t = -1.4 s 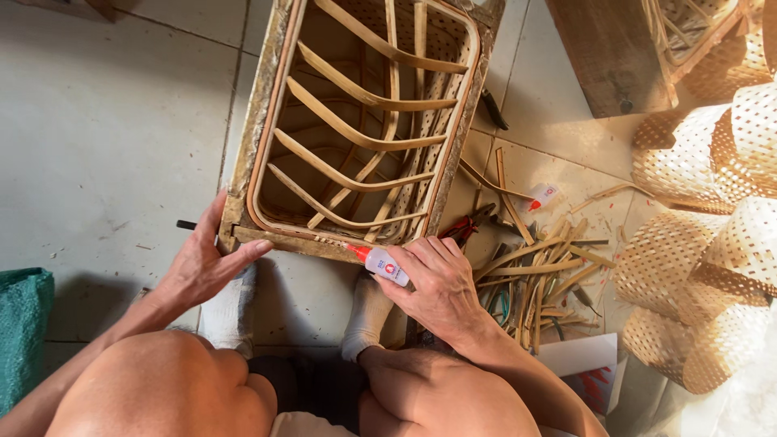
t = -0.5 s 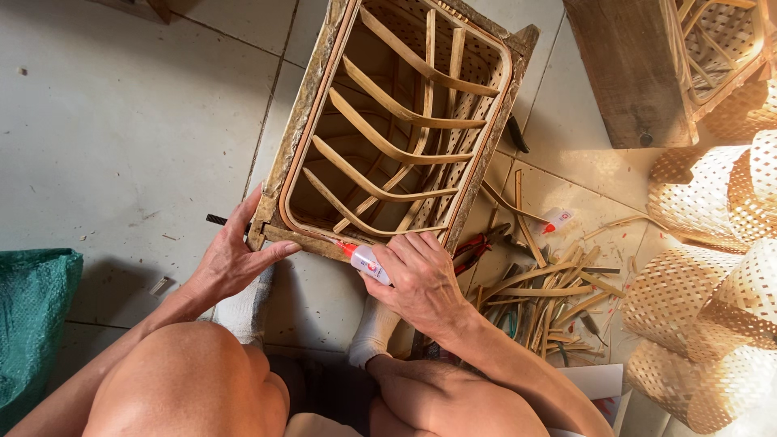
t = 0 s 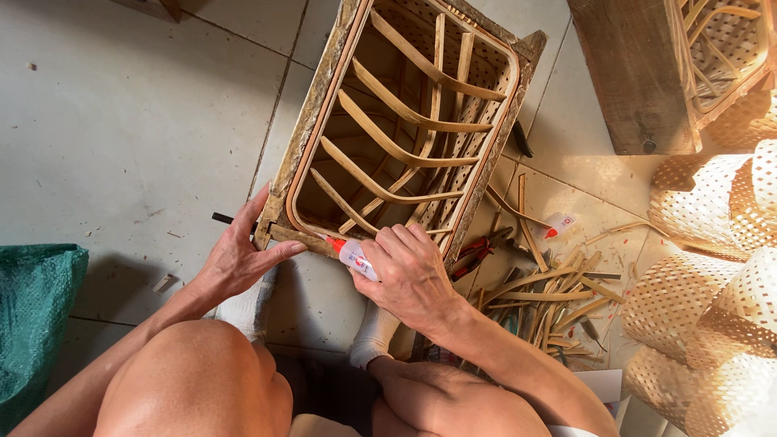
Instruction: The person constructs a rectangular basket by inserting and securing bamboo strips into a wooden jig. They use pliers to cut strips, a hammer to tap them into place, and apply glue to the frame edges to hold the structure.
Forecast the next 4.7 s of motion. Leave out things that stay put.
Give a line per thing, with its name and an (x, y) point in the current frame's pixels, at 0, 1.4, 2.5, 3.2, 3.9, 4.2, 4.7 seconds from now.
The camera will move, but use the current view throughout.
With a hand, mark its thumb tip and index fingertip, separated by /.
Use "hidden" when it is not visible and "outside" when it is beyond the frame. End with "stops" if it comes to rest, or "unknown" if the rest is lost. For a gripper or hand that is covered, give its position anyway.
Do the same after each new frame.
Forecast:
small glue bottle with red nozzle: (356, 257) (360, 78) outside outside outside outside outside
left hand: (300, 251)/(274, 183) (295, 228)/(273, 177) (300, 223)/(279, 172) stops
right hand: (357, 269)/(370, 250) (368, 60)/(359, 50) outside outside outside outside (486, 15)/outside

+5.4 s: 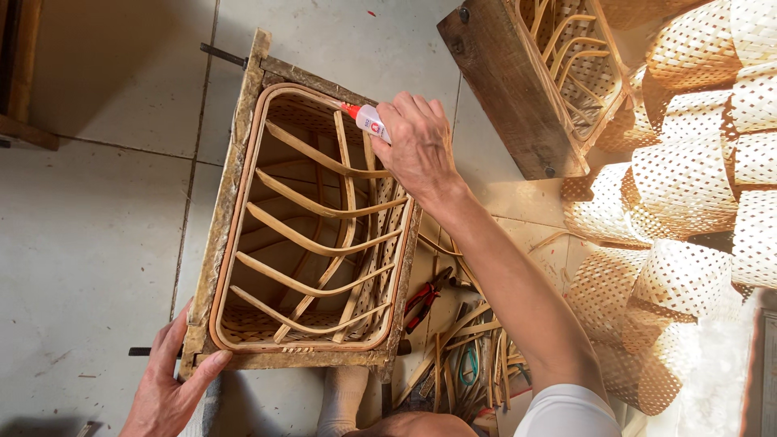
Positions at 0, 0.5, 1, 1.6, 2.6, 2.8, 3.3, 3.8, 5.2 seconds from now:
small glue bottle with red nozzle: (370, 120) (395, 129) (423, 140) (449, 152) (433, 216) (432, 219) (458, 194) (457, 185) (414, 306)
left hand: (223, 354)/(194, 303) (224, 354)/(195, 304) (221, 355)/(197, 307) (217, 358)/(195, 311) (209, 357)/(187, 314) (207, 357)/(186, 316) (209, 360)/(189, 319) stops
right hand: (379, 132)/(382, 120) (404, 140)/(407, 131) (429, 150)/(433, 137) (456, 163)/(461, 152) (442, 211)/(425, 218) (443, 212)/(425, 219) (447, 202)/(461, 192) (447, 196)/(460, 184) (423, 303)/(408, 301)

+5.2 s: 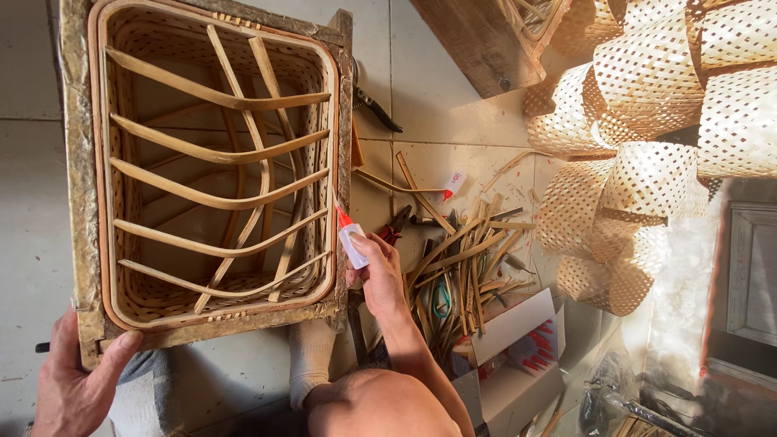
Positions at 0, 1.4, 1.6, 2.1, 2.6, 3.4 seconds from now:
small glue bottle with red nozzle: (353, 244) (351, 304) (345, 307) (321, 319) (289, 327) (242, 346)
wooden jig with rectangular bamboo basket: (214, 164) (206, 167) (205, 169) (212, 169) (207, 179) (192, 190)
left hand: (133, 339)/(99, 299) (139, 354)/(72, 292) (136, 351)/(73, 295) (137, 353)/(66, 297) (136, 357)/(65, 304) (140, 365)/(62, 313)
right hand: (360, 239)/(347, 240) (353, 316)/(354, 286) (350, 319)/(348, 290) (328, 331)/(324, 302) (296, 336)/(289, 313) (247, 355)/(237, 330)

